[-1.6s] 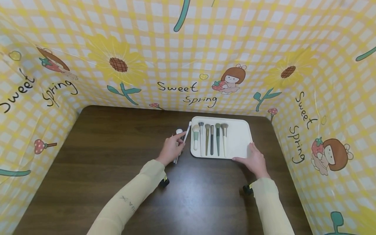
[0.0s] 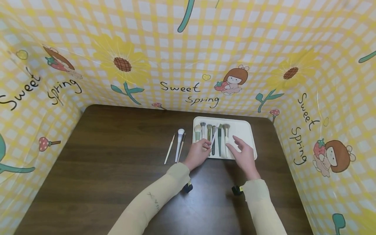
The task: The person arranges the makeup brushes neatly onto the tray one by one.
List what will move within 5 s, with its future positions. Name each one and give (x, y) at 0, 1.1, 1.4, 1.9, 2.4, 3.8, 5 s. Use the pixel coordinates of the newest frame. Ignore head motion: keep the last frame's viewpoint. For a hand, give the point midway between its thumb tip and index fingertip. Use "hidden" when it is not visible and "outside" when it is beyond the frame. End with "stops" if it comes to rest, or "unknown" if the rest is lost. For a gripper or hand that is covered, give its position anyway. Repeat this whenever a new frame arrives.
slim white makeup brush: (213, 142) (221, 142) (224, 144) (226, 146) (229, 146) (233, 141) (232, 142)
left hand: (205, 146) (209, 148) (205, 145) (198, 143) (195, 144) stops
right hand: (223, 139) (215, 139) (218, 141) (221, 143) (223, 144) (227, 139) (226, 140)

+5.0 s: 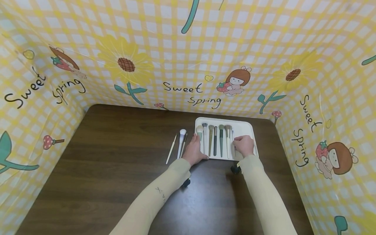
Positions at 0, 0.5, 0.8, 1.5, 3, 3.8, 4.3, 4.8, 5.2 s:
right hand: (227, 141) (227, 140) (229, 138) (239, 137) (237, 149) stops

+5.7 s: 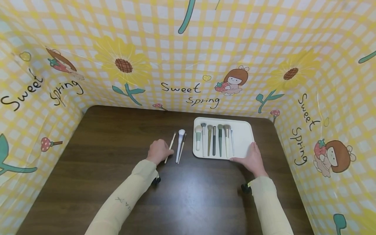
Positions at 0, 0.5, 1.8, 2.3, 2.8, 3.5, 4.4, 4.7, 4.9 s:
slim cream brush with brown tip: (170, 148) (174, 139) (187, 136) (192, 134) (199, 136) (211, 137) (215, 140) (217, 141) (220, 141)
left hand: (165, 152) (167, 144) (179, 142) (185, 143) (190, 144) (201, 146) (205, 149) stops
right hand: (236, 149) (235, 149) (236, 149) (236, 149) (234, 139) (217, 136) (208, 139) (210, 139) (213, 140)

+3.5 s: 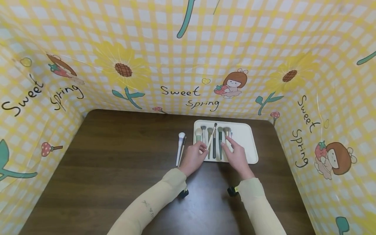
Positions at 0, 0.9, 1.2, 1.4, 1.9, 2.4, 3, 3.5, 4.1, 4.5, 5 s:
slim cream brush with brown tip: (211, 140) (216, 143) (217, 143) (220, 144) (223, 146) (225, 147) (229, 146) (232, 146) (237, 144) stops
right hand: (217, 139) (208, 141) (210, 142) (213, 142) (216, 144) (218, 144) (222, 144) (225, 144) (230, 142) stops

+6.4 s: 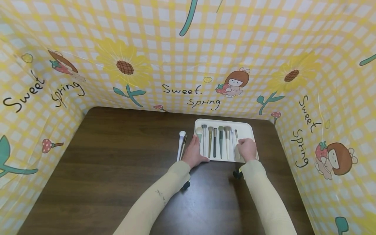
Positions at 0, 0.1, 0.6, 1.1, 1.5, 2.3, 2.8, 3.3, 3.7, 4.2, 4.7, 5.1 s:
right hand: (233, 143) (233, 142) (232, 142) (232, 139) (236, 138) (239, 146) (238, 149) stops

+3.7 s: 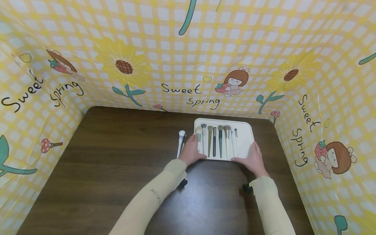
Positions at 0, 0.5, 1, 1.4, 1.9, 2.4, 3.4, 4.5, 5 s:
thick white fluffy makeup brush: (179, 146) (179, 146) (179, 146) (179, 146) (179, 146) (180, 146) (179, 148) (178, 138) (181, 137)
left hand: (195, 144) (189, 139) (180, 140) (174, 142) (173, 145) (174, 147) (171, 152) (172, 144) (174, 144)

